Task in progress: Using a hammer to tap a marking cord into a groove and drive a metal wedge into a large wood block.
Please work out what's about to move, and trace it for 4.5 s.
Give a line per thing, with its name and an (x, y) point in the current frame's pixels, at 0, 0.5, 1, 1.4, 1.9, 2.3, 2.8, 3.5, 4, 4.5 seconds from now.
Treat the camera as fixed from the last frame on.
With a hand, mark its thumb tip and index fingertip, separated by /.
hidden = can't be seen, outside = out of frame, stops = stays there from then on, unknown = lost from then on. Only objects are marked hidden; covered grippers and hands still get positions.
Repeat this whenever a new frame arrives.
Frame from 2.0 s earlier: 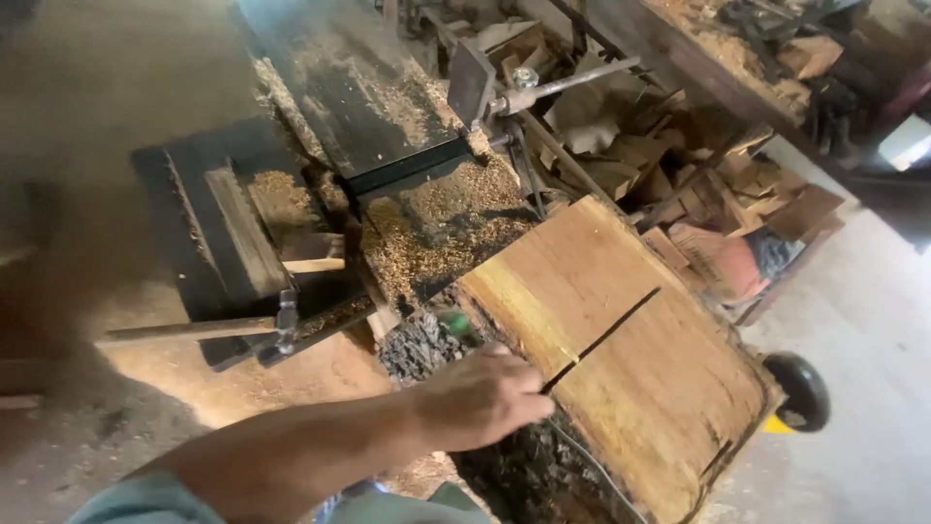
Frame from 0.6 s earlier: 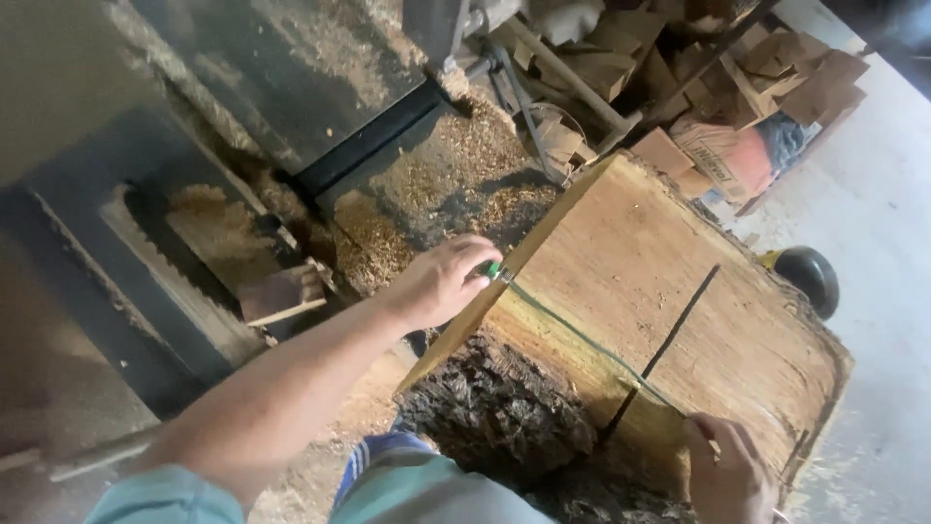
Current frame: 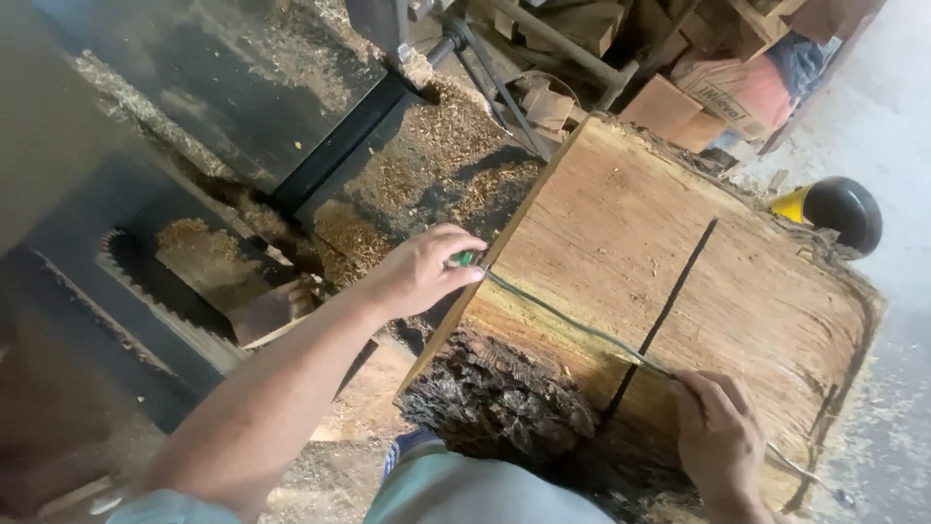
thin green metal tube with end fittings: (640, 360) (646, 370) (663, 377) (660, 383) (668, 384) (668, 372) (661, 362) (590, 327) (608, 344) (601, 345)
left hand: (479, 276)/(485, 254) (460, 276)/(473, 259) (474, 282)/(488, 248) (465, 287)/(477, 268) (472, 287)/(485, 267) (486, 293)/(488, 270) (492, 282)/(490, 247) (455, 275)/(472, 268) (472, 277)/(480, 269) (485, 284)/(477, 284)
right hand: (678, 385)/(679, 372) (663, 392)/(674, 381) (686, 395)/(692, 387) (690, 414)/(697, 396) (687, 403)/(692, 389) (697, 397)/(700, 382) (637, 359)/(640, 342) (619, 351)/(626, 338) (635, 370)/(640, 356) (592, 306)/(593, 299)

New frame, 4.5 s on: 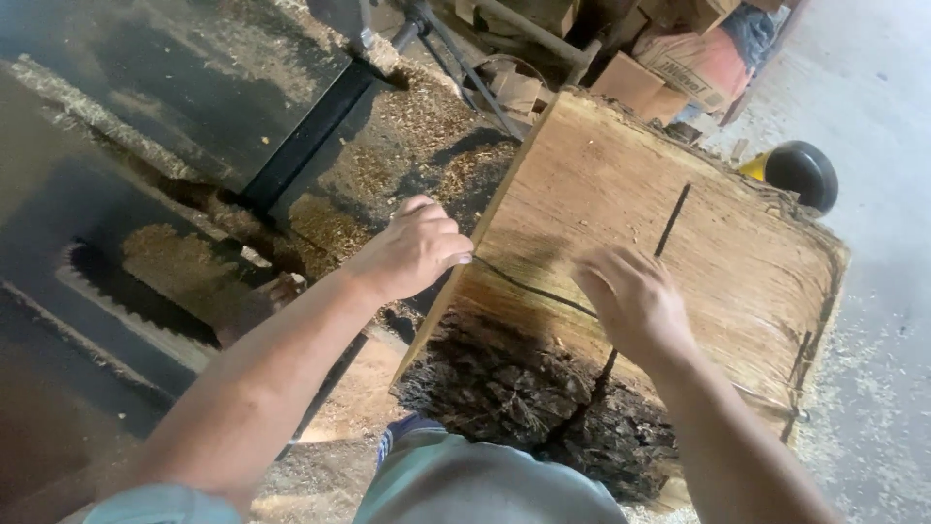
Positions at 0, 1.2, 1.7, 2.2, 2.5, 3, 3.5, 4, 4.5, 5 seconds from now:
thin green metal tube with end fittings: (589, 311) (550, 282) (535, 272) (547, 280) (558, 296) (594, 305) (597, 309) (596, 315) (592, 312) (583, 306)
left hand: (471, 263)/(463, 263) (451, 244)/(445, 258) (449, 246)/(434, 254) (445, 239)/(435, 259) (453, 255)/(449, 262) (468, 251)/(460, 260) (474, 252)/(437, 266) (473, 260)/(457, 261) (469, 254)/(444, 275) (464, 263)/(462, 245)
right hand: (578, 273)/(578, 267) (468, 285)/(460, 224) (461, 280)/(451, 221) (462, 277)/(461, 221) (539, 235)/(538, 199) (666, 350)/(677, 336) (666, 347)/(668, 342) (661, 352)/(667, 344) (587, 264)/(610, 232) (580, 263)/(610, 228)

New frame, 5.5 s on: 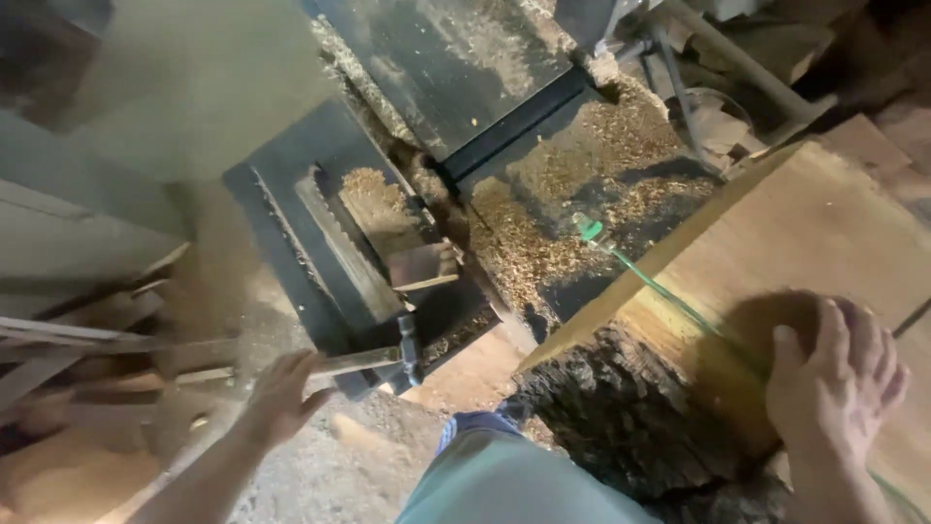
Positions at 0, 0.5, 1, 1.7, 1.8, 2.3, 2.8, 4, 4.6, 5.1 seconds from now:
thin green metal tube with end fittings: (756, 367) (773, 380) (789, 393) (794, 396) (801, 389) (787, 390) (786, 390) (786, 400) (784, 402) (768, 392)
ball-peen hammer with wooden handle: (335, 365) (404, 383) (631, 390) (631, 376) (641, 379) (623, 371) (626, 365) (626, 364) (629, 363) (627, 376)
left hand: (333, 390)/(327, 355) (389, 429)/(381, 412) (638, 433)/(608, 429) (638, 417)/(610, 417) (642, 426)/(614, 426) (628, 405)/(606, 406) (627, 402)/(608, 406) (632, 413)/(615, 402) (630, 403)/(606, 406) (629, 415)/(604, 417)
right hand: (783, 331)/(826, 302) (786, 327)/(832, 299) (803, 334)/(842, 304) (801, 337)/(846, 303) (805, 336)/(847, 302) (793, 335)/(840, 301) (861, 471)/(877, 433) (891, 497)/(889, 478) (906, 506)/(890, 482) (888, 502)/(875, 464)

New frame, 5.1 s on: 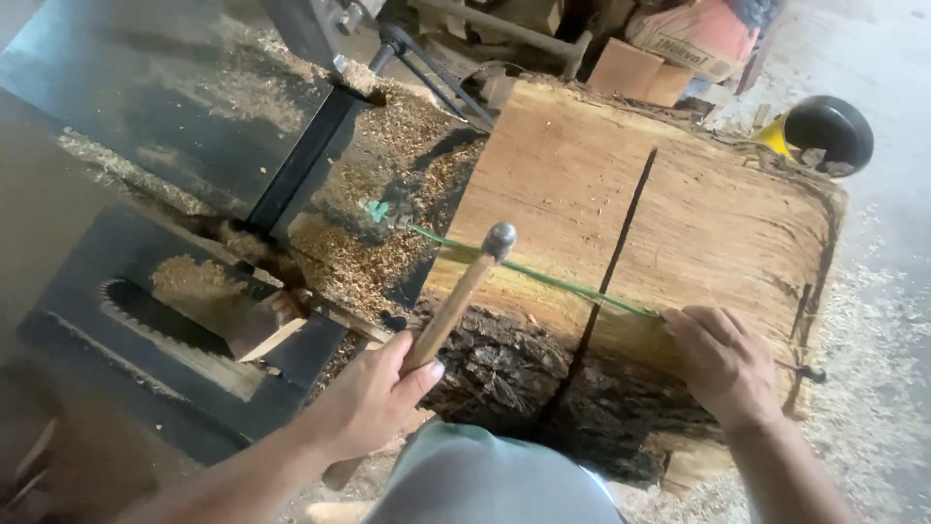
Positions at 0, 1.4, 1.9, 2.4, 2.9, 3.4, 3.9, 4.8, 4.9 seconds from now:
thin green metal tube with end fittings: (582, 291) (554, 280) (557, 280) (558, 279) (560, 280) (559, 281) (556, 281) (533, 275) (530, 274)
ball-peen hammer with wooden handle: (432, 338) (443, 345) (455, 343) (462, 345) (430, 315) (428, 336) (457, 345) (434, 329) (428, 327)
left hand: (436, 371)/(422, 384) (446, 383)/(444, 380) (463, 372)/(445, 386) (467, 377)/(460, 385) (436, 363)/(446, 341) (436, 378)/(443, 356) (467, 375)/(453, 386) (440, 366)/(436, 364) (435, 364)/(431, 362)
right hand: (685, 333)/(667, 308) (660, 317)/(660, 312) (692, 339)/(657, 310) (667, 320)/(660, 307) (659, 321)/(662, 308) (662, 318)/(659, 309) (661, 318)/(657, 312) (672, 329)/(672, 315) (669, 324)/(666, 312)

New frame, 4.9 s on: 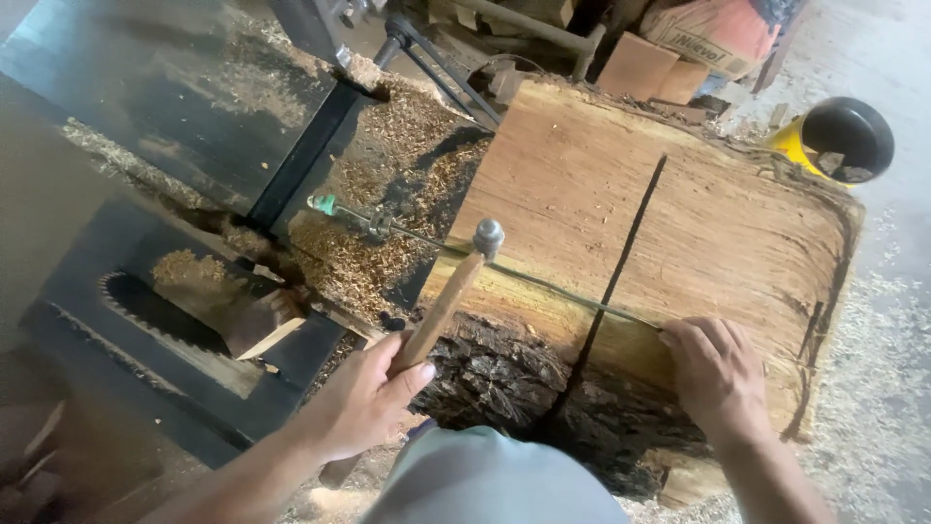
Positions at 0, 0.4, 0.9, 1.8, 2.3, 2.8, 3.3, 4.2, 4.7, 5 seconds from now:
ball-peen hammer with wooden handle: (422, 338) (420, 343) (439, 355) (470, 363) (476, 362) (462, 365) (435, 362) (475, 372) (467, 359) (440, 351)
left hand: (427, 377)/(425, 373) (426, 379)/(418, 386) (444, 388)/(434, 387) (479, 392)/(460, 402) (483, 399)/(465, 408) (469, 392)/(456, 402) (437, 394)/(448, 368) (486, 403)/(469, 410) (478, 389)/(458, 403) (449, 394)/(449, 384)
right hand: (672, 338)/(670, 325) (654, 332)/(647, 324) (655, 335)/(645, 326) (660, 338)/(646, 321) (664, 334)/(646, 317) (639, 342)/(647, 320) (652, 338)/(649, 325) (651, 336)/(645, 322) (663, 335)/(646, 322) (649, 343)/(651, 322)

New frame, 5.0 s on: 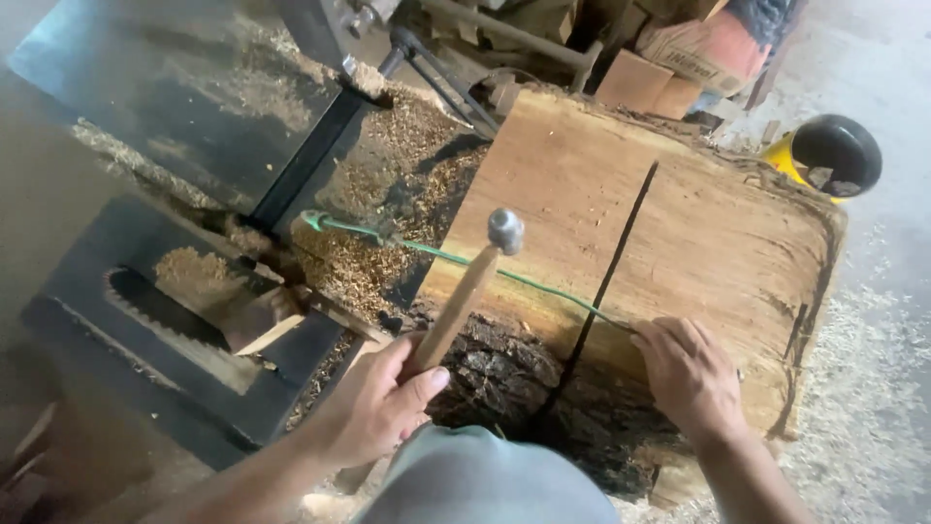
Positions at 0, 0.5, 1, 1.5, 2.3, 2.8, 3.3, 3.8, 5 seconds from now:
thin green metal tube with end fittings: (519, 278) (517, 279) (503, 279) (493, 270) (489, 276) (490, 273) stops
ball-peen hammer with wooden handle: (436, 341) (420, 366) (424, 364) (450, 364) (467, 376) (467, 373) (459, 371) (460, 370) (472, 377)
left hand: (444, 380)/(444, 374) (420, 400)/(419, 401) (426, 397)/(425, 395) (452, 399)/(444, 404) (473, 407)/(454, 414) (472, 410)/(473, 396) (465, 397)/(449, 411) (468, 399)/(450, 406) (481, 409)/(462, 416)
right hand: (640, 342)/(641, 321) (639, 337)/(638, 328) (614, 334)/(616, 320) (603, 321)/(601, 317) (602, 327)/(600, 322) (604, 325)/(601, 319) (606, 326)/(599, 319) (663, 356)/(658, 345) (664, 360)/(661, 346)

